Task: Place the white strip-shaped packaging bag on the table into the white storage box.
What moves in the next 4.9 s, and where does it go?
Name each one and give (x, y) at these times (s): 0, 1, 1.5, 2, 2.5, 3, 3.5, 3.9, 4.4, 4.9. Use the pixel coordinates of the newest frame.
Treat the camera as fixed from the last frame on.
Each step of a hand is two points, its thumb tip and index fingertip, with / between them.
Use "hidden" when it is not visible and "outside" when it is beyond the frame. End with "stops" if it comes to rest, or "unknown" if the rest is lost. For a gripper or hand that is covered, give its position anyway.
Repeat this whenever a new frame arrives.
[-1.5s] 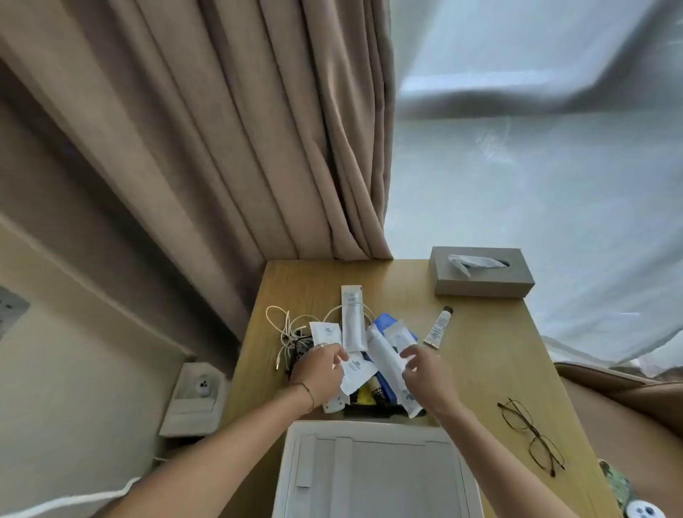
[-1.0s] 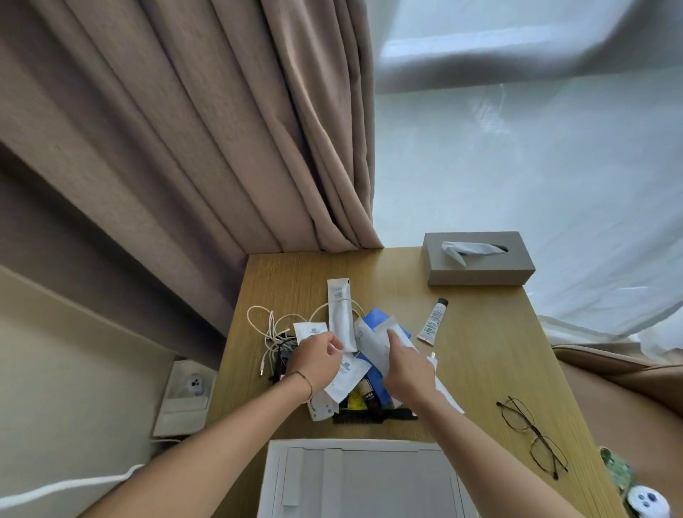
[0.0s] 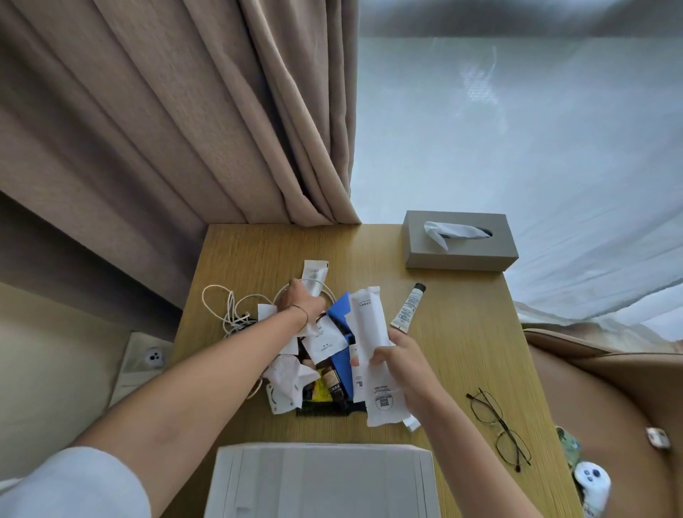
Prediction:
long white strip packet: (377, 357) (343, 509) outside outside outside outside stops
long white strip packet: (313, 284) (248, 437) (211, 509) outside outside outside outside stops
long translucent white strip packet: (387, 404) (387, 404) (387, 404) (387, 404) (387, 404) (387, 404) (387, 404) (374, 352) (388, 346) (379, 352)
left hand: (319, 303)/(301, 290) (265, 414)/(277, 419) (227, 477)/(239, 474) outside outside outside (340, 517)/outside (317, 476)/(330, 482) (313, 375)/(327, 376) (318, 354)/(327, 336)
right hand: (372, 360)/(364, 336) (349, 473)/(347, 448) outside outside (377, 516)/outside outside (394, 402)/(383, 404) (389, 372)/(390, 353) (394, 352)/(391, 347) (370, 354)/(371, 342)

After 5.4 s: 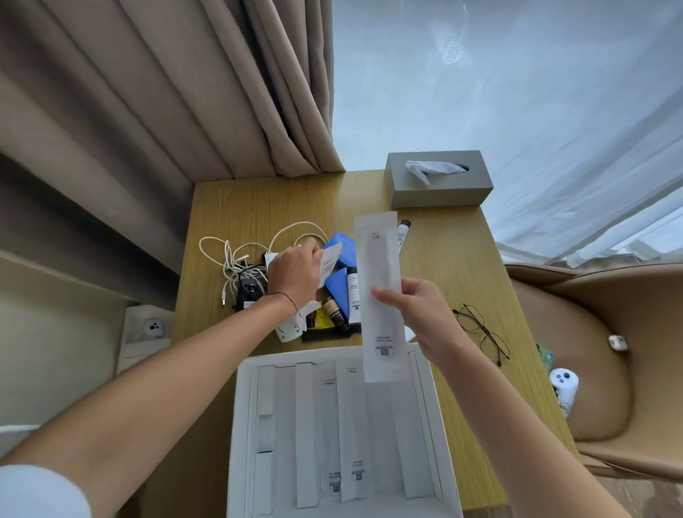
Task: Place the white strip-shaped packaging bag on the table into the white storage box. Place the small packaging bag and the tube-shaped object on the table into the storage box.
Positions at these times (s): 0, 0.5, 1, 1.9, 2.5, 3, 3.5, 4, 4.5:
long translucent white strip packet: (381, 297) (375, 406) (372, 424) (373, 408) stops
small white sachet: (329, 262) (306, 321) (310, 411) (341, 452) stops
small white sachet: (271, 261) (271, 261) (271, 261) (271, 261) (271, 261) (287, 268) (282, 263) (280, 258) (244, 284)
pale pink pouch with striped edge: (308, 310) (308, 310) (308, 310) (308, 310) (308, 310) (308, 310) (308, 310) (284, 307) (281, 302)
left hand: (317, 246)/(312, 259) (275, 293)/(271, 311) (290, 373)/(284, 385) (323, 429)/(326, 431) (319, 352)/(329, 343) (289, 287)/(302, 272) (291, 296)/(305, 254) (257, 260)/(272, 255) (225, 281)/(223, 287)
right hand: (372, 290)/(368, 288) (374, 391)/(368, 383) (385, 410)/(391, 413) (384, 421)/(381, 410) (367, 329)/(360, 319) (340, 286)/(330, 283) (330, 295)/(320, 292) (307, 304)/(302, 293) (275, 318)/(284, 282)

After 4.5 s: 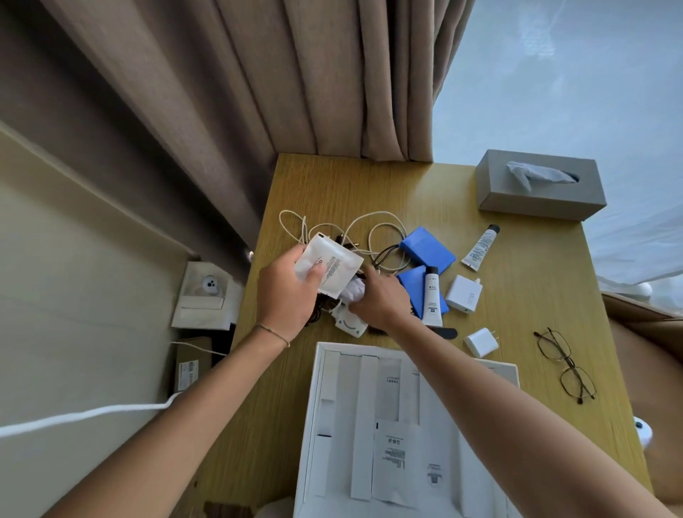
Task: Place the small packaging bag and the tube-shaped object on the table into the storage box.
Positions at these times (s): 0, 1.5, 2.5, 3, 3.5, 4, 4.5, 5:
small white sachet: (330, 266) (404, 395) stops
pale pink pouch with striped edge: (353, 289) (440, 463) stops
white tube with black cap: (431, 297) (431, 297) (431, 297) (427, 288) (493, 273) (519, 286) (520, 285) (479, 366)
white printed tube with black cap: (480, 248) (480, 248) (480, 248) (480, 248) (480, 248) (489, 238) (504, 230) (422, 316)
left hand: (320, 261)/(316, 267) (393, 428)/(401, 417) (414, 363)/(421, 349) (409, 320)/(418, 314) (459, 259)/(466, 257) (490, 245)/(489, 225) (505, 241)/(507, 227) (442, 323)/(434, 308)
right hand: (349, 305)/(361, 269) (455, 466)/(446, 423) (465, 325)/(450, 313) (426, 294)/(443, 303) (497, 273)/(491, 282) (525, 284)/(521, 285) (524, 297)/(519, 280) (478, 360)/(471, 363)

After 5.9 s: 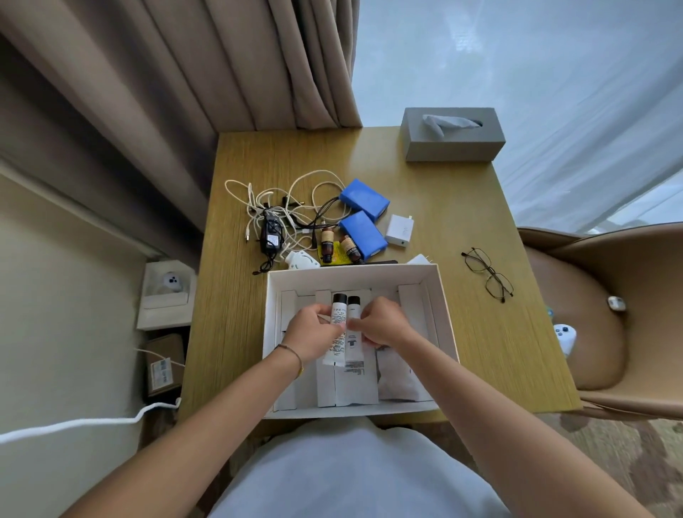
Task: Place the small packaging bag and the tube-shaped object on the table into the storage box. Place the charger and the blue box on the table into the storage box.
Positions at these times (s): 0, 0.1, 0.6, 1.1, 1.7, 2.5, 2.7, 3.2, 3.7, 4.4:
white tube with black cap: (353, 326) (349, 322) (340, 309) stops
white printed tube with black cap: (336, 329) (334, 332) (344, 362) (342, 369) stops
large white charger: (399, 230) (399, 230) (399, 230) (399, 230) (397, 228) (432, 223) (452, 230) (469, 238) (398, 282) hidden
small white charger: (418, 260) (418, 260) (418, 260) (418, 260) (418, 260) (418, 260) (422, 264) (434, 238) (366, 230) (351, 311)
left hand: (345, 323)/(335, 310) (341, 326)/(329, 308) (352, 359)/(346, 327) (351, 330)/(355, 307) (364, 241)/(373, 229) (402, 249)/(409, 247) (419, 261)/(419, 248) (441, 242)/(431, 235) (371, 221)/(363, 227) (361, 305)/(348, 300)
right hand: (344, 322)/(359, 333) (338, 318)/(353, 326) (360, 310)/(355, 305) (368, 292)/(361, 292) (408, 229)/(405, 217) (431, 216)/(432, 220) (458, 220)/(451, 230) (489, 222)/(463, 230) (403, 293)/(397, 269) (395, 325)/(383, 296)

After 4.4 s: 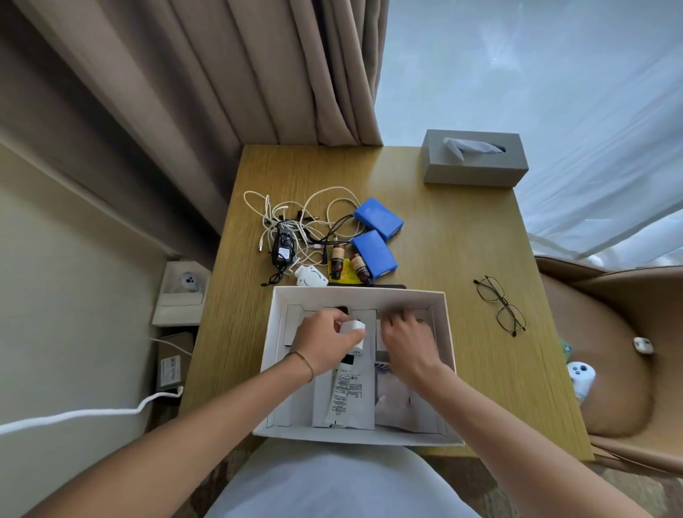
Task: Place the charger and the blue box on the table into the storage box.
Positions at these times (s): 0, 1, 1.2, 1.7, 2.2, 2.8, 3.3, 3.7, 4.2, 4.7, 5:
small white charger: (353, 333) hidden hidden (367, 325) stops
blue box battery with black cable: (375, 253) (375, 253) (375, 253) (369, 247) (370, 250) (387, 221) (407, 320) (406, 403) (384, 394) (414, 411) (411, 410)
left hand: (363, 328)/(351, 321) (369, 317)/(373, 311) (364, 289)/(372, 284) (333, 251)/(344, 250) (317, 245)/(328, 236) (328, 195)/(332, 217) (332, 267)/(307, 307) (351, 330)/(324, 340) (351, 328)/(336, 335) (349, 334)/(354, 348) (345, 321)/(370, 331)
right hand: (398, 350)/(388, 320) (398, 275)/(392, 274) (397, 259)/(391, 251) (371, 266)/(381, 251) (364, 259)/(376, 246) (374, 230)/(383, 212) (392, 309)/(386, 298) (361, 375)/(351, 362) (397, 399)/(384, 379) (415, 407)/(393, 382) (409, 405)/(402, 388)

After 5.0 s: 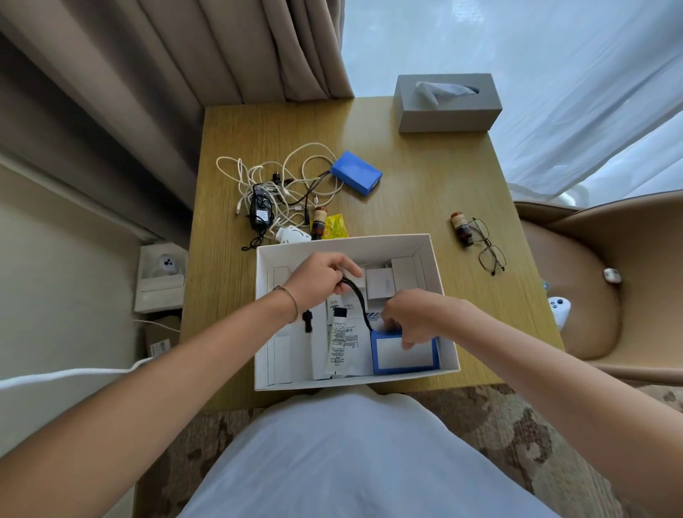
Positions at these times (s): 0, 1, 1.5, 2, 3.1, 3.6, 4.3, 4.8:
blue box battery with black cable: (356, 172) (356, 172) (355, 172) (345, 179) (310, 123) (281, 112) (330, 234) (366, 277)
left hand: (332, 272)/(358, 277) (346, 255)/(361, 240) (319, 187)/(331, 177) (301, 181)/(311, 170) (298, 87)/(292, 80) (233, 68)/(246, 71) (311, 239)/(310, 203) (354, 301)/(352, 262)
right hand: (402, 346)/(395, 331) (386, 244)/(373, 242) (370, 173)/(365, 157) (348, 186)/(354, 147) (304, 117)/(338, 73) (264, 152)/(260, 183) (354, 238)/(348, 255) (375, 283)/(386, 293)

